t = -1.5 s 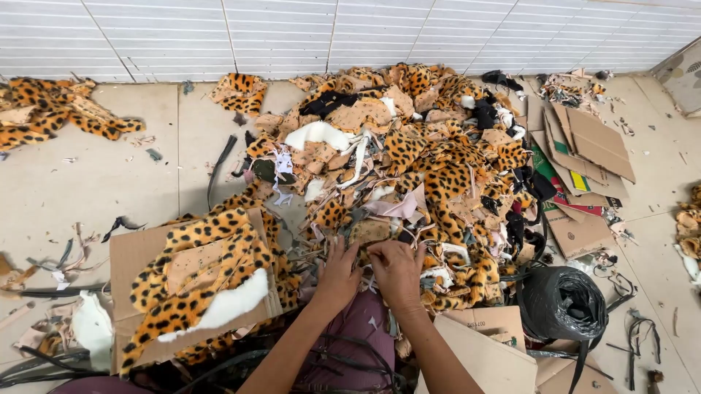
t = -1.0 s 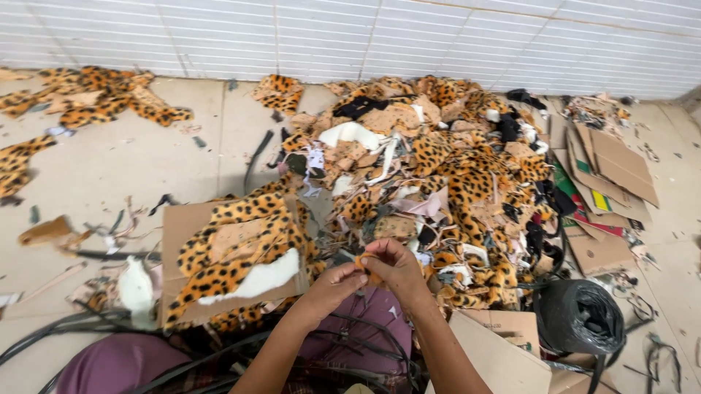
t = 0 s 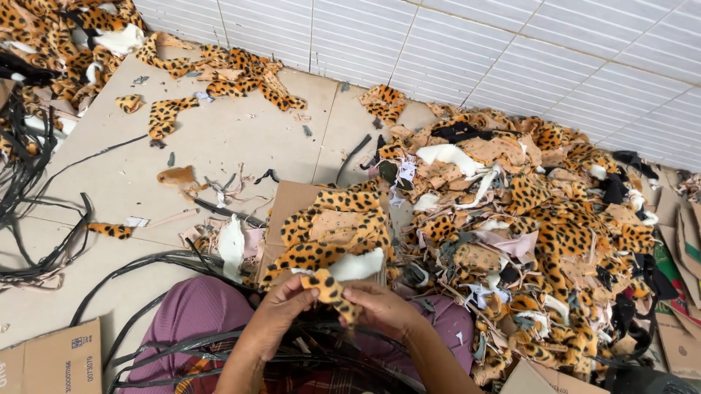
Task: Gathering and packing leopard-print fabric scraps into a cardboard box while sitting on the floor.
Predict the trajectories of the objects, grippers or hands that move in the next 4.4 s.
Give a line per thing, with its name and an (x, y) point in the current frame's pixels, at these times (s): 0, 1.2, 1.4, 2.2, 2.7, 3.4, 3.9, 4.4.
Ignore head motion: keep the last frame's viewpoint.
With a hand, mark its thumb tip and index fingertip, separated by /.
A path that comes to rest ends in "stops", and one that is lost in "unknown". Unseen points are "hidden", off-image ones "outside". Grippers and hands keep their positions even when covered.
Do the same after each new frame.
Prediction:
long leopard-print fabric piece: (478, 257) (478, 257) (478, 257) (478, 257) (478, 257) (472, 282) (448, 325) (437, 310)
left hand: (317, 291)/(321, 287) (315, 240)/(297, 220) (315, 240)/(299, 224) (431, 270)/(414, 240) (460, 286)/(443, 264) (445, 270)/(438, 259) (435, 298)/(450, 285) (418, 336)/(426, 311)
right hand: (343, 294)/(328, 292) (307, 236)/(308, 210) (308, 237)/(310, 215) (415, 258)/(421, 237) (461, 276)/(467, 268) (501, 276)/(502, 260) (466, 295)/(466, 260) (469, 283)/(475, 251)

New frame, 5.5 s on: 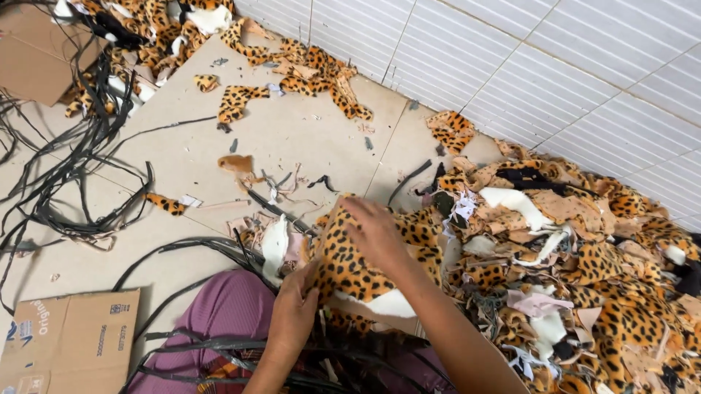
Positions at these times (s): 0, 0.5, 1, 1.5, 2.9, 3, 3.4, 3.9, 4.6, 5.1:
small squarish leopard-print scrap: hidden hidden hidden hidden (509, 317) (492, 327) (436, 337) (417, 283) (416, 282) hidden
left hand: (315, 289)/(315, 257) (376, 302)/(367, 262) (375, 290)/(368, 246) (393, 294)/(391, 245) (496, 305)/(491, 296) (491, 323)/(474, 310) (433, 350)/(447, 327) (404, 311)/(400, 272) (415, 317)/(411, 283) (403, 305)/(395, 270)
right hand: (346, 225)/(337, 200) (398, 276)/(389, 255) (371, 261)/(375, 234) (392, 262)/(393, 241) (516, 314)/(522, 316) (495, 328)/(507, 325) (447, 328)/(449, 303) (428, 291)/(435, 265) (429, 305)/(433, 279) (390, 288)/(404, 258)

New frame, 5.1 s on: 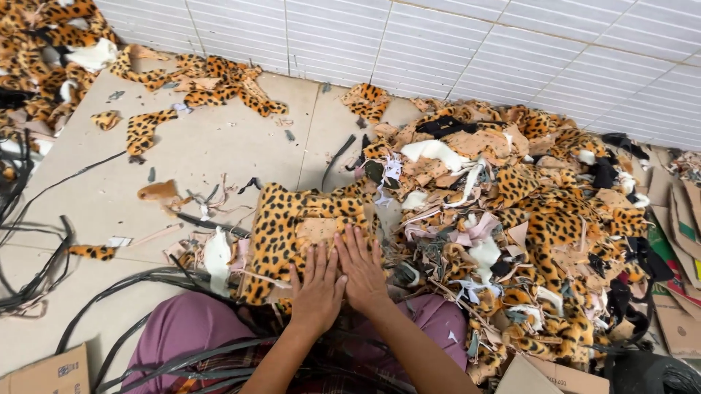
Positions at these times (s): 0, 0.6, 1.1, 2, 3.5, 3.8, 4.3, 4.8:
bunch of grey and pink trimmings: hidden hidden hidden hidden (443, 236) (444, 243) (422, 252) (320, 228)
left hand: (346, 277)/(333, 247) (383, 286)/(373, 251) (431, 290)/(415, 263) (333, 271)/(322, 239) (440, 291)/(424, 264) (431, 278)/(415, 252) (420, 288)/(426, 266) (309, 255)/(299, 228)
right hand: (333, 265)/(337, 233) (362, 271)/(376, 238) (424, 269)/(426, 251) (352, 270)/(344, 261) (439, 250)/(443, 228) (450, 247)/(449, 247) (431, 245)/(425, 246) (330, 234)/(332, 209)

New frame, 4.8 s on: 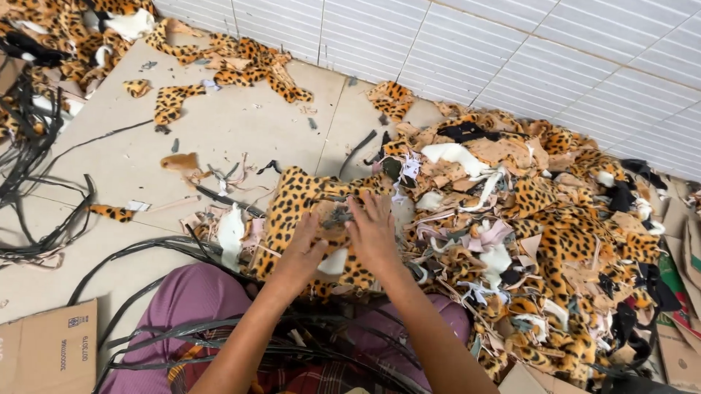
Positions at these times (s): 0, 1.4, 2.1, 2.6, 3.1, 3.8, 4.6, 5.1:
tan fabric strip: hidden hidden (477, 263) (354, 221) (348, 215) (351, 221) stops
pale pink fabric strip: (494, 234) (494, 234) (494, 234) (494, 234) (494, 234) (494, 234) (494, 234) (428, 242)
left hand: (327, 238)/(318, 210) (423, 291)/(412, 267) (464, 287)/(469, 291) (328, 247)/(324, 218) (327, 254)/(316, 226) (331, 250)/(316, 228) (445, 290)/(428, 265) (442, 260)/(427, 248)
right hand: (347, 221)/(351, 197) (453, 259)/(472, 233) (497, 259)/(498, 255) (386, 215)/(385, 203) (341, 239)/(346, 209) (317, 237)/(318, 208) (432, 261)/(444, 250) (440, 258)/(437, 253)

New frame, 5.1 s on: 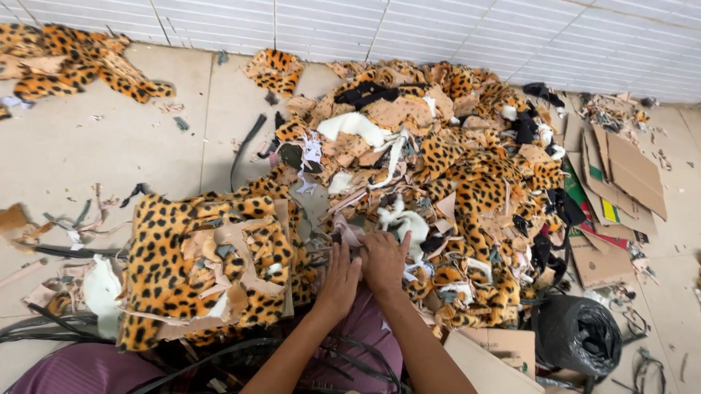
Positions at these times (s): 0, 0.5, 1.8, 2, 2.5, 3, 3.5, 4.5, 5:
pale pink fabric strip: (347, 231) (358, 272) (192, 234) (195, 225) stops
thin white fluffy strip: (391, 216) hidden (252, 301) (251, 301) (228, 263) hidden hidden (227, 273) (227, 273)
left hand: (359, 256)/(345, 241) (354, 282)/(360, 263) (156, 306)/(147, 272) (152, 306)/(142, 272) (153, 304)/(133, 269) (218, 285)/(195, 254) (224, 282)/(200, 254) (376, 299)/(377, 267) (385, 310)/(380, 269)
right hand: (363, 244)/(359, 240) (378, 294)/(358, 285) (243, 310)/(254, 299) (244, 308)/(256, 301) (228, 266)/(227, 232) (194, 257)/(202, 220) (205, 259)/(203, 225) (392, 265)/(405, 246) (374, 294)/(376, 288)

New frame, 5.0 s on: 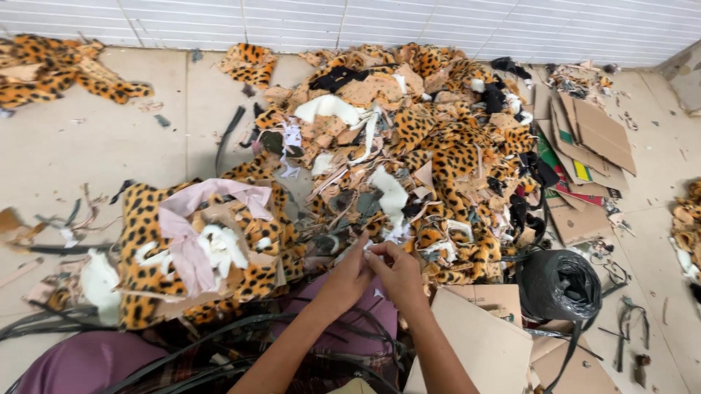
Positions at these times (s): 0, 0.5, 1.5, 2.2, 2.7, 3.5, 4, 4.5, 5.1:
lavender-white shredded fabric: (372, 247) (308, 256) (172, 241) (163, 256) (173, 252) stops
wide white fleece scrap: (390, 196) (390, 196) (390, 196) (390, 196) (390, 196) (390, 196) (390, 196) (387, 212) (330, 273)
left hand: (374, 269)/(366, 232) (280, 264)/(290, 258) (120, 292)/(116, 259) (120, 288)/(114, 258) (202, 249)/(181, 231) (296, 241)/(278, 209) (392, 247)/(379, 224) (372, 241)/(381, 227) (309, 291)/(321, 276)
right hand: (363, 257)/(365, 252) (329, 273)/(330, 264) (228, 243)/(228, 241) (193, 268)/(193, 267) (192, 254)/(178, 225) (289, 240)/(283, 210) (385, 248)/(390, 232) (373, 258)/(370, 247) (362, 254)/(339, 248)

